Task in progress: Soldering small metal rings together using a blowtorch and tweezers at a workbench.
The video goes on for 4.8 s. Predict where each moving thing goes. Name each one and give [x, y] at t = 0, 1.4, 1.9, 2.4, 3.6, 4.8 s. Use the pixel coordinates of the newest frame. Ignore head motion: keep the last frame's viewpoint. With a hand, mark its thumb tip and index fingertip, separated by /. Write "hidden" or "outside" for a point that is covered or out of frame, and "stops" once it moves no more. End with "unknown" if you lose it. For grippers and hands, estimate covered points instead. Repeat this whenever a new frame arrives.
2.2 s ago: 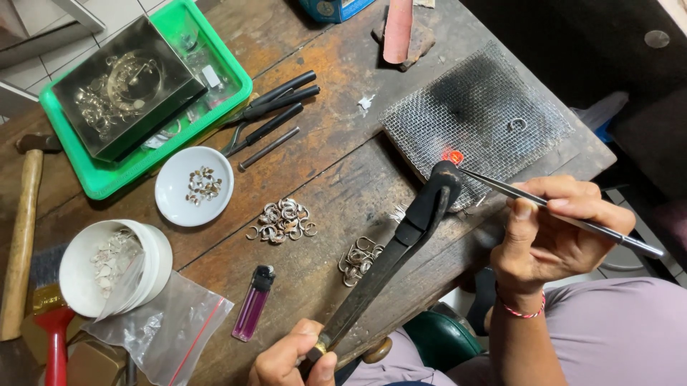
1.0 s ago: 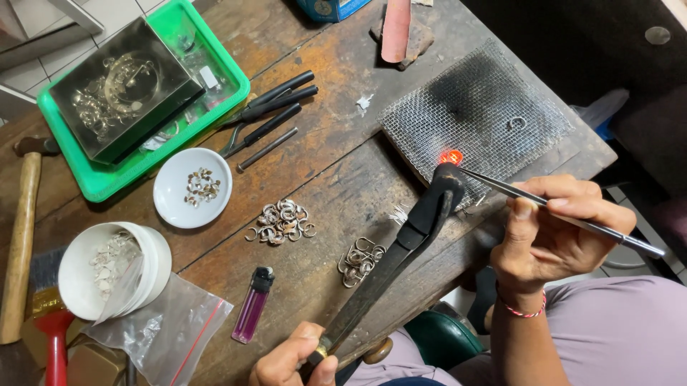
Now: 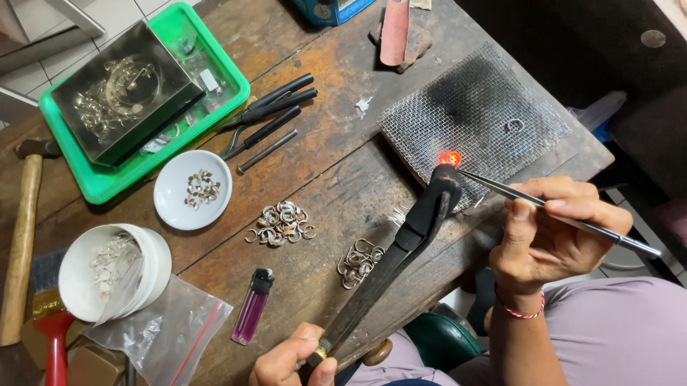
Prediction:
black blowtorch: [384, 267] [388, 269] [385, 269] [386, 269] [367, 257] [339, 260]
steel tweezers: [558, 212] [558, 211] [557, 213] [559, 213] [528, 253] [653, 180]
small silver ring: [452, 159] [452, 159] [452, 159] [452, 159] [452, 159] [545, 127]
left hand: [327, 356]/[305, 339] [329, 354]/[310, 341] [329, 353]/[310, 338] [330, 356]/[309, 339] [310, 361]/[286, 343] [298, 355]/[289, 346]
right hand: [528, 197]/[561, 209] [528, 196]/[562, 209] [527, 197]/[560, 211] [529, 197]/[562, 213] [494, 235]/[528, 247] [623, 156]/[638, 164]

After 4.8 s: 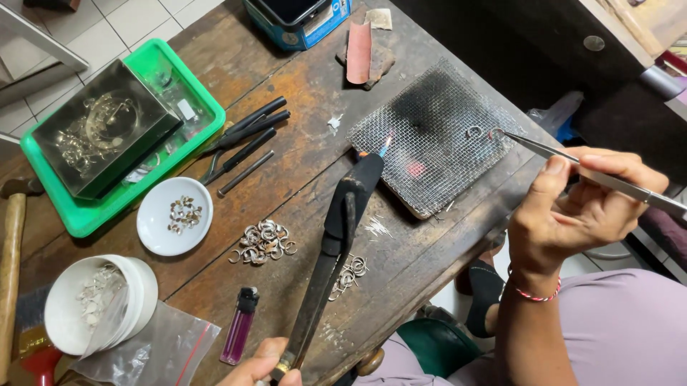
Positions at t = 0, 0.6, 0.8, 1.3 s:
black blowtorch: [327, 273] [350, 263] stops
steel tweezers: [596, 175] [447, 276] [440, 270] [439, 314]
small silver ring: [496, 134] [473, 155] stops
left hand: [292, 372]/[283, 364] outside/[277, 360] stops
right hand: [568, 154]/[582, 161] [427, 278]/[447, 272] [412, 271]/[433, 266] [426, 306]/[421, 308]

